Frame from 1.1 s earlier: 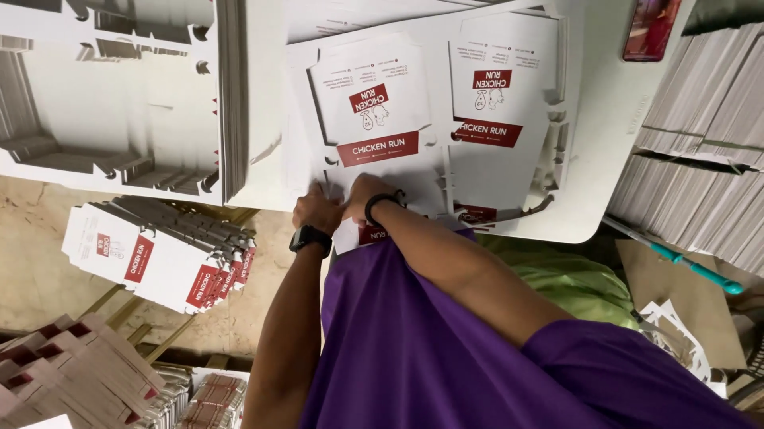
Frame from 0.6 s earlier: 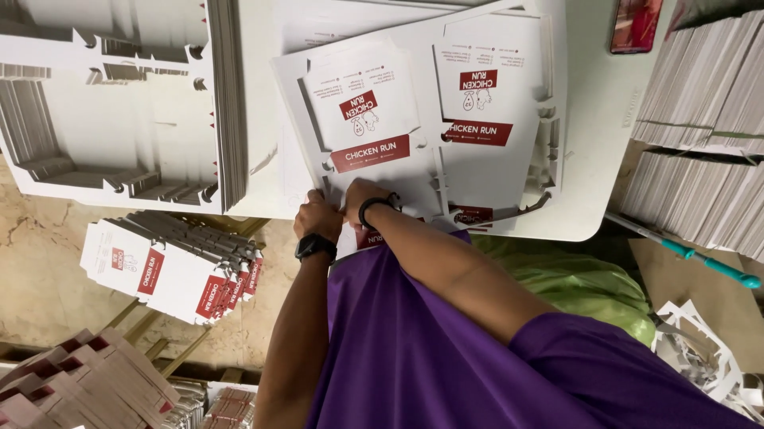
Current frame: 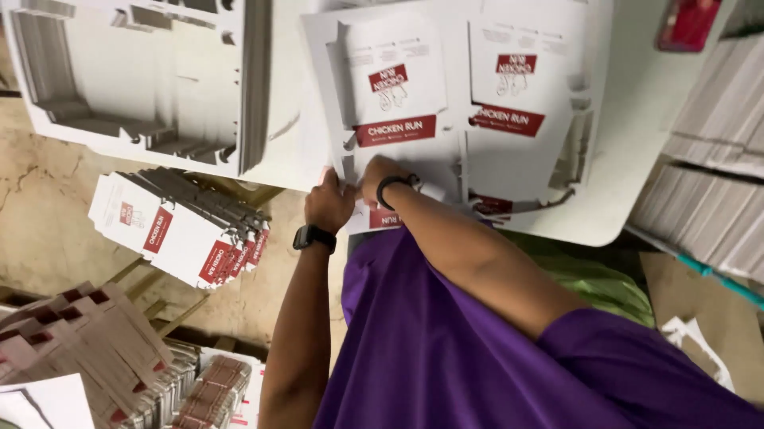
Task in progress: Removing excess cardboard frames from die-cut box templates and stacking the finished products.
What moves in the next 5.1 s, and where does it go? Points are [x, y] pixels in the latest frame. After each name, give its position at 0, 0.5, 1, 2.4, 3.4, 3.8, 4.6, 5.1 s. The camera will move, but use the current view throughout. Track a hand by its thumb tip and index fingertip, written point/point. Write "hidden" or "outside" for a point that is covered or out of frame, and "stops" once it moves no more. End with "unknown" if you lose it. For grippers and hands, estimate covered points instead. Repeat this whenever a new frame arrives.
left hand: [351, 183]/[339, 182] [358, 187]/[345, 190] [367, 212]/[375, 211] [384, 207]/[387, 212] [425, 203]/[419, 205] [424, 203]/[422, 215] [366, 203]/[361, 207] [356, 210]/[356, 210]
right hand: [371, 198]/[373, 195] [360, 187]/[364, 200] [351, 195]/[371, 199] [389, 208]/[399, 209] [386, 210]/[399, 209] [388, 209]/[399, 209] [351, 205]/[379, 212] [337, 207]/[362, 218]

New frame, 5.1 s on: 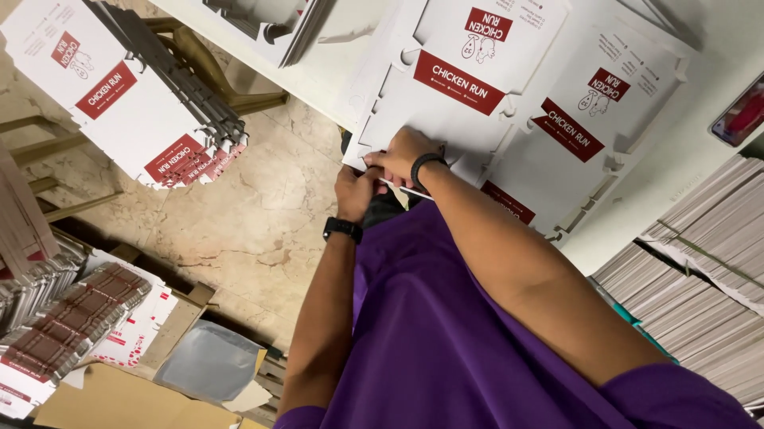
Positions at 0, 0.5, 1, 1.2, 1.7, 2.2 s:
die-cut Chicken Run cardboard sheets: [521, 110] [519, 108] [520, 107] [518, 106] [510, 103] [506, 104]
left hand: [381, 170]/[376, 170] [377, 171]/[370, 175] [371, 155]/[353, 173] [365, 169]/[352, 176] [368, 140]/[347, 158] [365, 148]/[359, 167]
right hand: [367, 160]/[388, 181] [364, 154]/[386, 173] [359, 137]/[378, 163] [362, 138]/[378, 161] [365, 161]/[386, 169] [379, 153]/[390, 160]

